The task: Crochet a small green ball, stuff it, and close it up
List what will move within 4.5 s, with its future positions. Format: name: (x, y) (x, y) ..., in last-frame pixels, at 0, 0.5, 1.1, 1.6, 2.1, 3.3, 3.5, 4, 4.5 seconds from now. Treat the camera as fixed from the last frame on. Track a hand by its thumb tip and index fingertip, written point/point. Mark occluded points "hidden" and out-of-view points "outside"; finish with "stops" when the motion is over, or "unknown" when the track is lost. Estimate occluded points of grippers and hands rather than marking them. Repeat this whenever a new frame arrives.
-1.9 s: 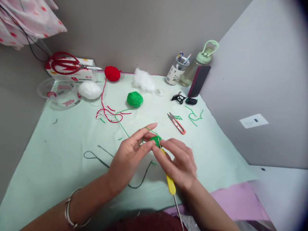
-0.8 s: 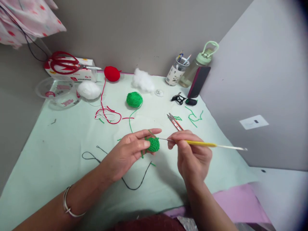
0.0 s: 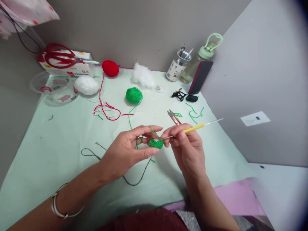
yellow-handled crochet hook: (191, 130) (183, 176) (202, 149) (179, 167) (197, 136) (173, 182) (192, 177) (197, 136) (195, 139)
left hand: (162, 148)/(162, 130) (160, 140)/(158, 126) (162, 141)/(162, 126) (162, 142)/(159, 123) (157, 139)/(163, 126) (162, 142)/(158, 126) (161, 140)/(164, 127) (161, 145)/(161, 126) (159, 141)/(159, 122)
right hand: (179, 132)/(172, 135) (163, 147)/(154, 147) (177, 143)/(172, 141) (164, 143)/(159, 138) (185, 135)/(178, 137) (162, 152)/(151, 152) (168, 152)/(159, 149) (184, 136)/(176, 137) (177, 137)/(170, 136)

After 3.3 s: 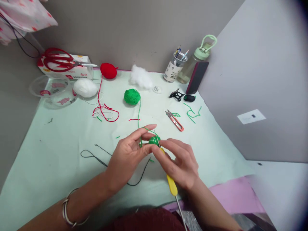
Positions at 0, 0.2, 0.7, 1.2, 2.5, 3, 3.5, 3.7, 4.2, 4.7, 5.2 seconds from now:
yellow-handled crochet hook: (170, 180) (188, 174) (192, 134) (191, 137) (185, 140) (192, 133) (195, 139) (193, 138) (185, 147) (185, 139) (178, 133)
left hand: (159, 141)/(156, 126) (158, 139)/(161, 127) (159, 144)/(159, 126) (156, 140)/(156, 122) (160, 148)/(157, 126) (157, 139)/(155, 133) (155, 137)/(154, 135) (156, 138)/(154, 135) (159, 149)/(155, 123) (159, 150)/(152, 119) (160, 150)/(155, 120)
right hand: (160, 151)/(149, 151) (165, 151)/(156, 148) (180, 134)/(173, 136) (173, 136)/(167, 135) (166, 137)/(163, 136) (176, 131)/(171, 130) (177, 135)/(171, 133) (174, 134)/(168, 133) (162, 144)/(158, 142) (167, 139)/(163, 137) (167, 133)/(163, 136)

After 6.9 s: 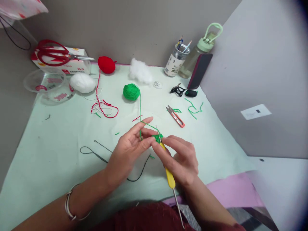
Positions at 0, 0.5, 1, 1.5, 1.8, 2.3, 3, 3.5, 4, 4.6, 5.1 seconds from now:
yellow-handled crochet hook: (168, 170) (194, 157) (189, 136) (190, 139) (187, 146) (182, 150) (178, 164) (187, 154) (191, 131) (188, 137) (190, 144)
small green crocheted ball: (158, 138) (156, 143) (149, 139) (154, 141) (153, 143) (152, 147) (153, 142) (155, 141) (150, 142) (153, 141) (153, 141)
left hand: (156, 134)/(154, 119) (160, 142)/(152, 117) (155, 142)/(152, 116) (158, 144)/(155, 118) (154, 143)/(153, 114) (154, 147)/(154, 118) (154, 138)/(154, 120) (156, 140)/(155, 120) (149, 140)/(156, 121) (159, 148)/(159, 120) (159, 149)/(158, 121)
right hand: (161, 146)/(151, 146) (171, 148)/(167, 144) (176, 136)/(170, 137) (168, 136)/(162, 135) (162, 139)/(157, 138) (157, 143)/(150, 141) (159, 142)/(150, 139) (162, 141)/(156, 138) (176, 131)/(171, 132) (169, 137)/(164, 133) (165, 140)/(162, 138)

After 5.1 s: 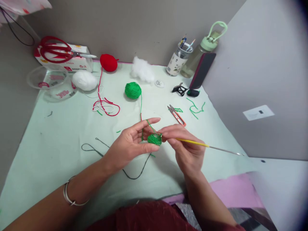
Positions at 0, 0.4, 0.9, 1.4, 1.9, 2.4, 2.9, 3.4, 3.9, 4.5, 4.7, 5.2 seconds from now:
yellow-handled crochet hook: (192, 142) (194, 131) (186, 158) (181, 183) (205, 137) (198, 137) (195, 129) (194, 136) (190, 128) (192, 140) (184, 147) (190, 145)
small green crocheted ball: (154, 139) (152, 138) (150, 138) (160, 144) (153, 138) (160, 141) (156, 146) (161, 144) (156, 147) (156, 144) (154, 146) (157, 143)
left hand: (160, 147)/(160, 119) (160, 145)/(158, 120) (159, 140)/(155, 116) (164, 144)/(165, 124) (161, 143)/(160, 119) (161, 139)/(160, 120) (159, 142)/(164, 121) (161, 145)/(159, 118) (155, 147)/(160, 116) (161, 152)/(158, 114) (160, 155)/(158, 113) (159, 144)/(161, 115)
right hand: (167, 138)/(164, 136) (178, 133)/(171, 134) (160, 144)/(152, 141) (161, 154)/(159, 153) (184, 135)/(179, 134) (175, 136)/(170, 134) (183, 132)/(178, 136) (170, 134)/(167, 133) (177, 129)/(172, 131) (168, 139)/(164, 137) (161, 146)/(157, 140) (167, 141)/(163, 138)

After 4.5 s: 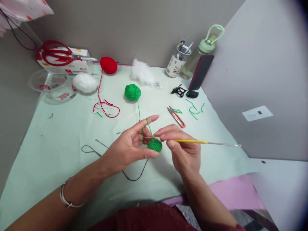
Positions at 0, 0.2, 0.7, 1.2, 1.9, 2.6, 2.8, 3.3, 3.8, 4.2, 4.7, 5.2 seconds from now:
yellow-handled crochet hook: (190, 141) (183, 148) (188, 147) (183, 135) (193, 148) (192, 129) (193, 140) (203, 159) (197, 164) (192, 168) (197, 157) (198, 133)
small green crocheted ball: (155, 146) (153, 147) (156, 144) (155, 143) (155, 142) (152, 143) (150, 142) (152, 137) (155, 137) (154, 139) (156, 140) (152, 142)
left hand: (160, 153)/(158, 115) (159, 156)/(157, 114) (158, 145)/(160, 117) (159, 148)/(158, 115) (160, 149)/(149, 106) (157, 149)/(156, 108) (152, 145)/(158, 111) (152, 137)/(154, 116) (160, 137)/(156, 115) (160, 141)/(153, 115) (157, 136)/(160, 122) (154, 136)/(160, 123)
right hand: (167, 140)/(162, 139) (160, 148)/(156, 142) (166, 142)/(162, 140) (171, 133)/(167, 132) (165, 142)/(163, 138) (178, 133)/(168, 137) (168, 142)/(158, 144) (170, 145)/(160, 143) unknown

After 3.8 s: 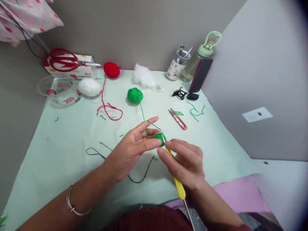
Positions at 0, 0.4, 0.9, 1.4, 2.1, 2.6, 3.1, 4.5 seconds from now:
yellow-handled crochet hook: (202, 164) (197, 168) (201, 158) (201, 134) (202, 141) (190, 133) (200, 142) (183, 179)
small green crocheted ball: (159, 139) (158, 140) (160, 142) (156, 143) (164, 147) (157, 143) (156, 143) (163, 143)
left hand: (164, 139)/(159, 117) (164, 143)/(157, 118) (162, 138)/(163, 125) (158, 138)/(163, 125) (166, 154)/(166, 123) (165, 149)/(162, 122) (162, 147)/(160, 124) (166, 142)/(161, 123)

